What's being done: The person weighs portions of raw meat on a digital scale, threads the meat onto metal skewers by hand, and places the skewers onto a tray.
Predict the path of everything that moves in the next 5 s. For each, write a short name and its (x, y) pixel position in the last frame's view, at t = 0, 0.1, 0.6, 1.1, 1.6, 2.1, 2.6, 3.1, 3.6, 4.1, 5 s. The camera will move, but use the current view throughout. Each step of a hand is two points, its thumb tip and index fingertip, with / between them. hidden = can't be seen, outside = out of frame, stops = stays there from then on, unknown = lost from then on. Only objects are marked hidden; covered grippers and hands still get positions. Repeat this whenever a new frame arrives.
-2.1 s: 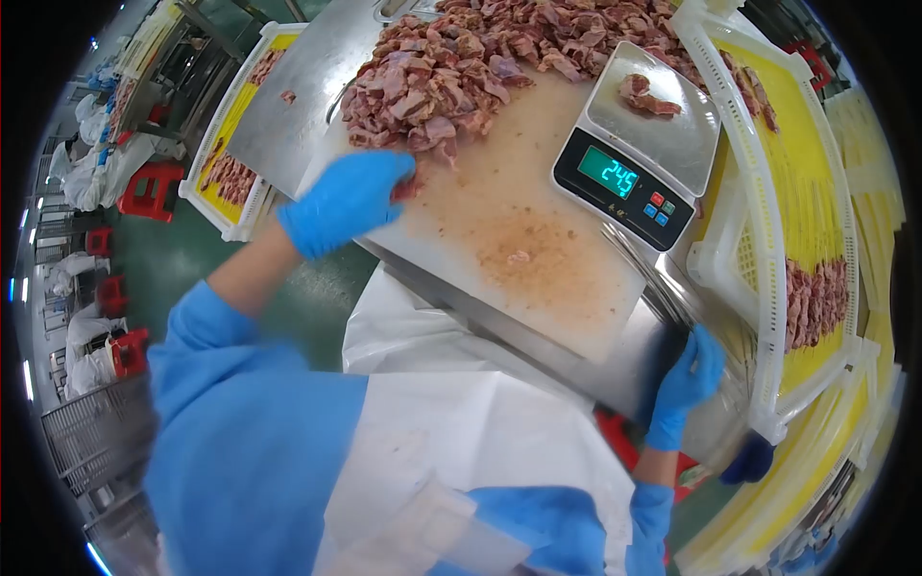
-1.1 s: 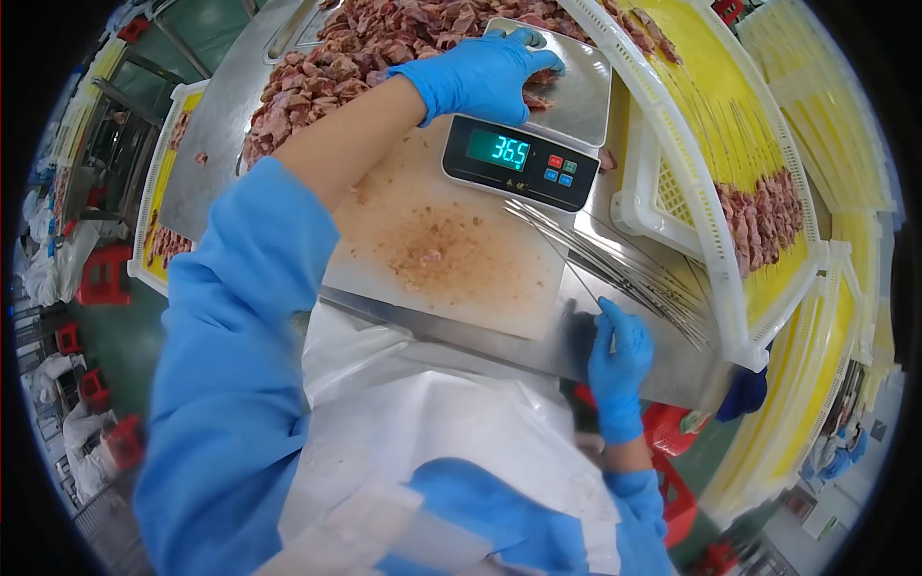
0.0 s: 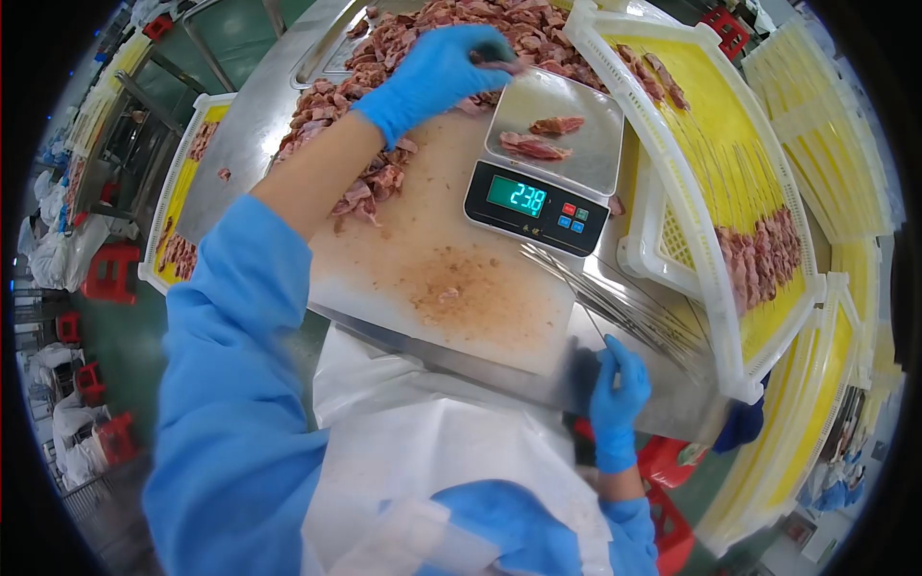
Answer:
reddish raw meat piece: (556, 125) (556, 125) (556, 125) (530, 113) hidden hidden hidden hidden hidden hidden hidden
raw meat strip: (500, 66) (528, 133) (539, 134) (541, 128) (544, 121) (547, 114) (533, 130) stops
pale raw meat chunk: hidden hidden hidden hidden hidden (590, 167) (590, 167) (571, 88) hidden hidden hidden
pink raw meat piece: hidden hidden hidden hidden hidden hidden hidden hidden (470, 94) (515, 102) (515, 102)
left hand: (511, 94)/(501, 80) (518, 117)/(522, 99) (549, 141)/(566, 102) (498, 97)/(506, 88) (496, 79)/(489, 69) (519, 112)/(535, 104) (561, 119)/(573, 102) (575, 69)/(578, 74) (452, 92)/(462, 81) (515, 74)/(527, 65) (420, 92)/(432, 84)

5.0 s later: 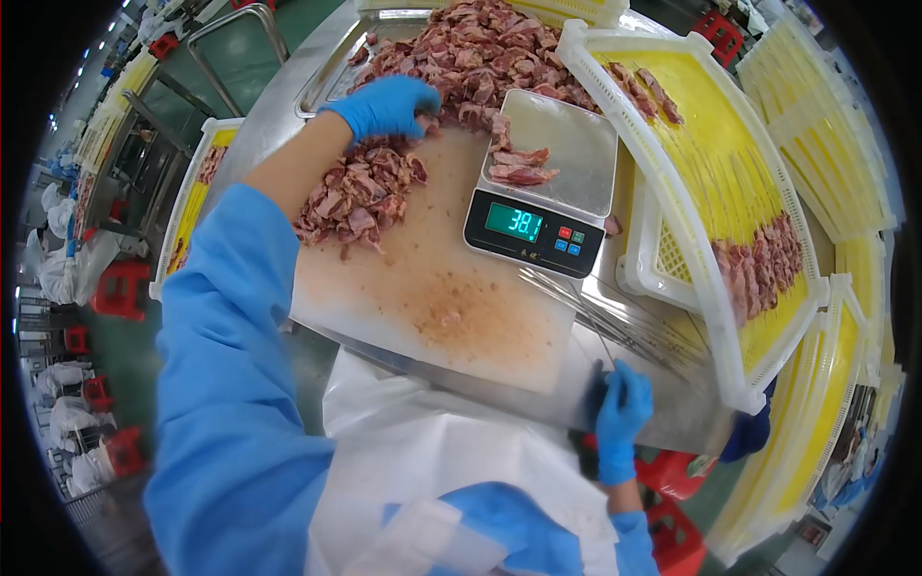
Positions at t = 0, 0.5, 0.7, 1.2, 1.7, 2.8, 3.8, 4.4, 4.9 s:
metal skewer: (602, 343) (603, 343) (603, 344) (603, 343) (601, 342) (555, 361) (510, 365) (570, 353) (545, 323)
long raw meat strip: (521, 174) (521, 174) (521, 174) (521, 174) (521, 174) (495, 302) (473, 343) (571, 353) (551, 326)
raw meat strip: (521, 157) (521, 157) (521, 157) (521, 157) (521, 157) (507, 273) (494, 275) stops
pink raw meat piece: (500, 132) (500, 132) (500, 132) (507, 96) (416, 116) hidden hidden hidden hidden
small raw meat piece: (428, 124) (423, 125) (430, 117) (507, 145) (514, 162) (514, 162) (514, 162) (508, 299) (510, 301)
left hand: (419, 122)/(430, 113) (410, 134)/(420, 120) (417, 122)/(421, 105) (537, 124)/(524, 89) (414, 128)/(415, 120) (474, 305)/(495, 292) (462, 344)/(466, 338) (488, 309)/(496, 294) (488, 300)/(494, 291)
right hand: (617, 377)/(618, 362) (618, 377)/(618, 362) (619, 377)/(619, 363) (618, 376)/(619, 362) (617, 377)/(618, 362) (598, 414)/(596, 393) (568, 414)/(539, 383) (617, 410)/(594, 375) (616, 368)/(581, 340)

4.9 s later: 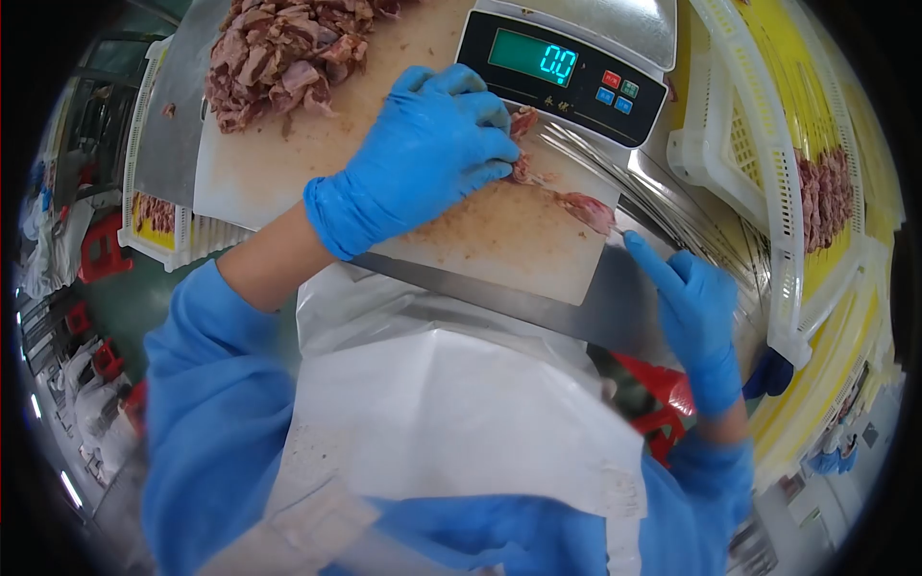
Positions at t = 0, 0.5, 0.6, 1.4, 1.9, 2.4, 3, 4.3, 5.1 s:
metal skewer: (576, 207) (497, 162) (500, 170) (521, 200) (555, 238) (555, 238) (522, 219) (510, 52) (766, 4)
long raw meat strip: (586, 212) (515, 169) (516, 179) (550, 223) (598, 281) (598, 279) (571, 260) (556, 100) outside
raw meat strip: (521, 122) (521, 122) (521, 122) (509, 125) (467, 210) (485, 200) (467, 192) outside hidden
small raw meat piece: (524, 173) (483, 153) (483, 163) (518, 194) (577, 256) (575, 254) (546, 237) (510, 52) hidden
left hand: (494, 170)/(504, 157) (451, 150)/(459, 131) (444, 145)/(452, 125) (479, 141)/(499, 111) (450, 210)/(480, 185) (462, 206)/(475, 188) (430, 187)/(440, 168) outside outside
right hand: (668, 281)/(629, 237) (606, 231)/(549, 188) (604, 238)/(548, 195) (598, 279)/(563, 230) (642, 330)/(620, 290) (644, 329)/(617, 289) (616, 304)/(587, 269) (643, 238)/(618, 146) (825, 86)/(811, 37)

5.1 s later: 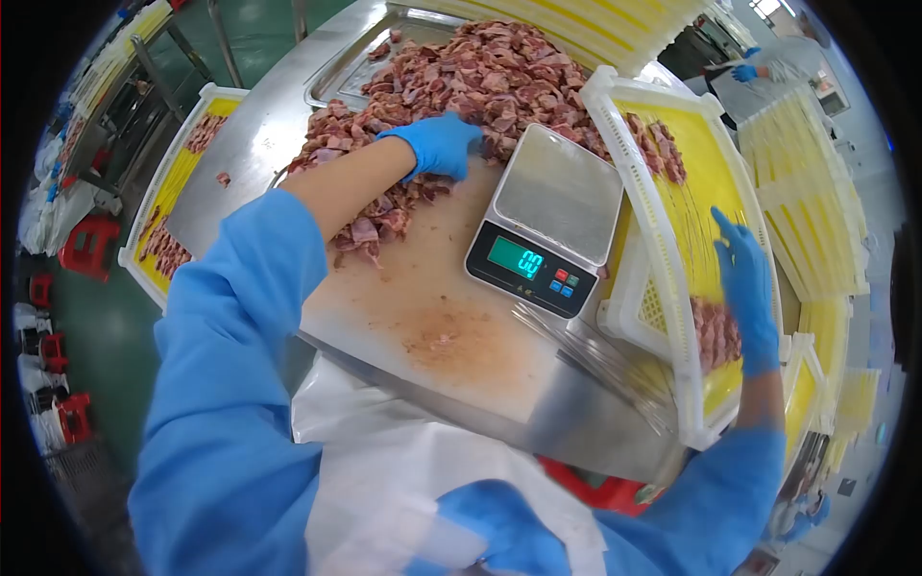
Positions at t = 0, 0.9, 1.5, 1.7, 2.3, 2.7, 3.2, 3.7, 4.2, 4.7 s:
metal skewer: hidden hidden hidden hidden (526, 390) (519, 389) (527, 393) (548, 400) stops
raw meat chunk: hidden (581, 220) (581, 220) (581, 220) (473, 301) (448, 293) stops
raw meat chunk: hidden (565, 209) (565, 209) (565, 209) (478, 251) (429, 277) (459, 314) (485, 346) stops
pale pink raw meat piece: hidden hidden (541, 204) (541, 204) (458, 296) (409, 289) (473, 246) (538, 205) (501, 277) (466, 344)
purplish raw meat piece: hidden (456, 210) (456, 210) (456, 210) (456, 210) (456, 210) (463, 192) (566, 218) stops
left hand: (457, 183)/(474, 150) (453, 138)/(447, 124) (535, 155)/(544, 131) (557, 191)/(587, 158) (461, 302)/(484, 301) (417, 268)/(438, 247) (462, 205)/(474, 195) (522, 162)/(541, 141) (565, 197)/(584, 179) (470, 362)/(485, 342)
right hand: (722, 247)/(717, 211) (618, 416)/(621, 394) (612, 388)/(617, 375) (618, 389)/(624, 379) (573, 421)/(571, 409) (566, 418)/(567, 407) (568, 418)/(570, 410) (578, 419)/(583, 412) (575, 419)/(580, 411) (578, 446)/(579, 434)

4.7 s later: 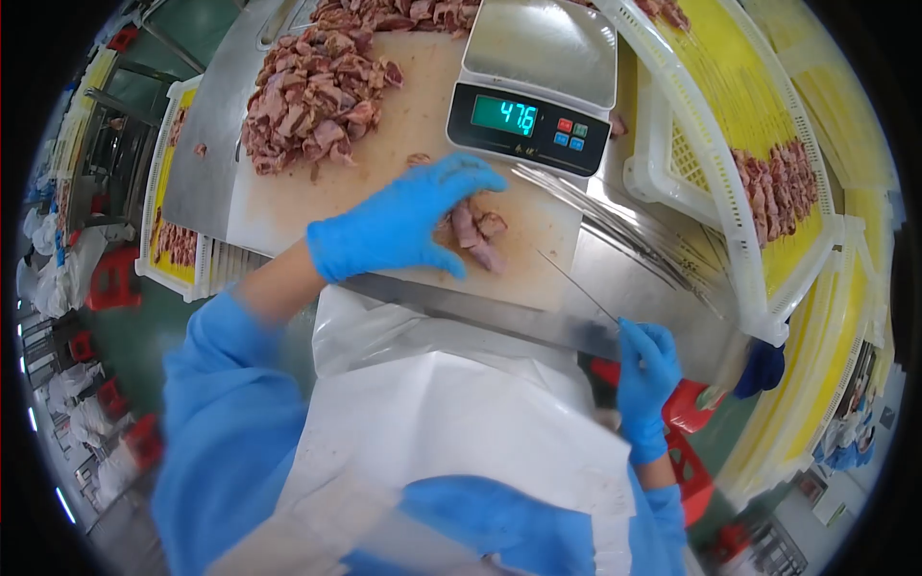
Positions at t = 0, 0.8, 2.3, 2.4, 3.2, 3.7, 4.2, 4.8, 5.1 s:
metal skewer: (576, 285) (511, 302) (515, 268) (488, 249) (542, 270) (523, 227) (485, 137) outside (717, 50)
raw meat chunk: (490, 225) (490, 225) (497, 253) (487, 253) (561, 289) (538, 246) (509, 159) (657, 35) (693, 10)
pale pink raw meat piece: (462, 223) (449, 260) (530, 276) (505, 254) (581, 310) (556, 271) (531, 193) (670, 57) (704, 25)
purplish raw meat piece: (484, 255) (484, 255) (484, 255) (484, 255) (500, 228) (513, 212) (477, 120) outside outside
left hand: (469, 242)/(480, 213) (421, 263)/(429, 251) (470, 254)/(481, 242) (463, 253)/(476, 241) (485, 229)/(496, 223) (482, 217)/(495, 158) (453, 57)/(452, 127) outside (355, 89)/(387, 73)
right hand: (625, 338)/(623, 322) (576, 373)/(546, 334) (585, 321)/(549, 289) (558, 305)/(519, 270) (606, 353)/(590, 317) (583, 312)/(567, 274) (557, 271)/(539, 210) (733, 10)/outside (731, 41)/(720, 19)

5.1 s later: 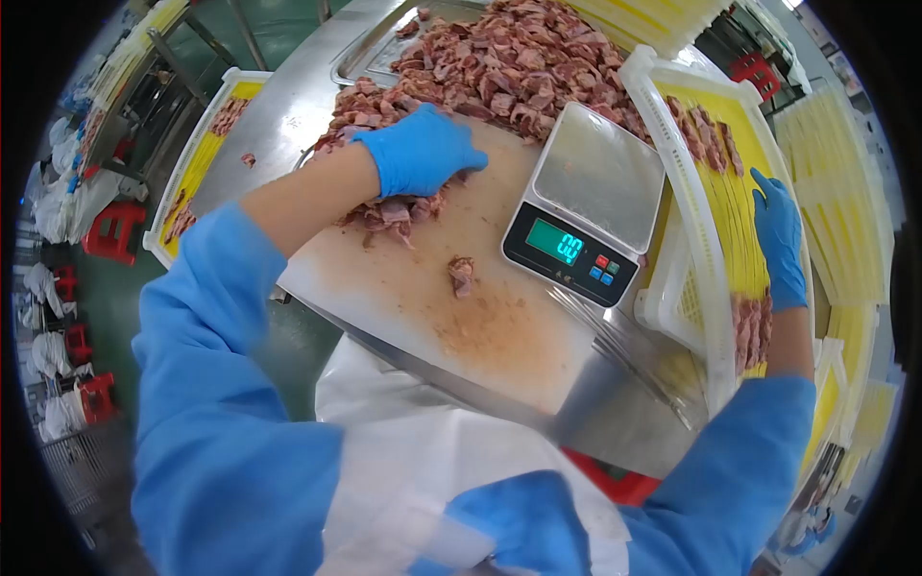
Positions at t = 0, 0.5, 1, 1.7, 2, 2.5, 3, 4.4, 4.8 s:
metal skewer: hidden hidden hidden hidden hidden hidden (613, 350) (528, 374) (505, 349)
pink raw meat strip: hidden (584, 166) (589, 193) (589, 193) (596, 197) (595, 194) hidden hidden hidden
pale raw meat chunk: hidden hidden (639, 211) (639, 211) (639, 211) (639, 211) (635, 214) (545, 310) (545, 310)
red and white raw meat strip: hidden hidden hidden (436, 80) (617, 211) (611, 210) (608, 210) (503, 347) (499, 339)
left hand: (430, 174)/(462, 167) (631, 144)/(616, 131) (648, 118)/(648, 110) (412, 77)/(417, 61) (623, 199)/(623, 180) (547, 127)/(538, 117) (617, 227)/(640, 200) (477, 339)/(487, 326) (482, 330)/(495, 318)
right hand: (759, 193)/(755, 170) (670, 377)/(670, 350) (635, 380)/(643, 355) (641, 378)/(652, 368) (633, 374)/(652, 357) (639, 374)/(651, 360) (647, 384)/(655, 368) (576, 433)/(557, 401) (550, 399)/(531, 368)

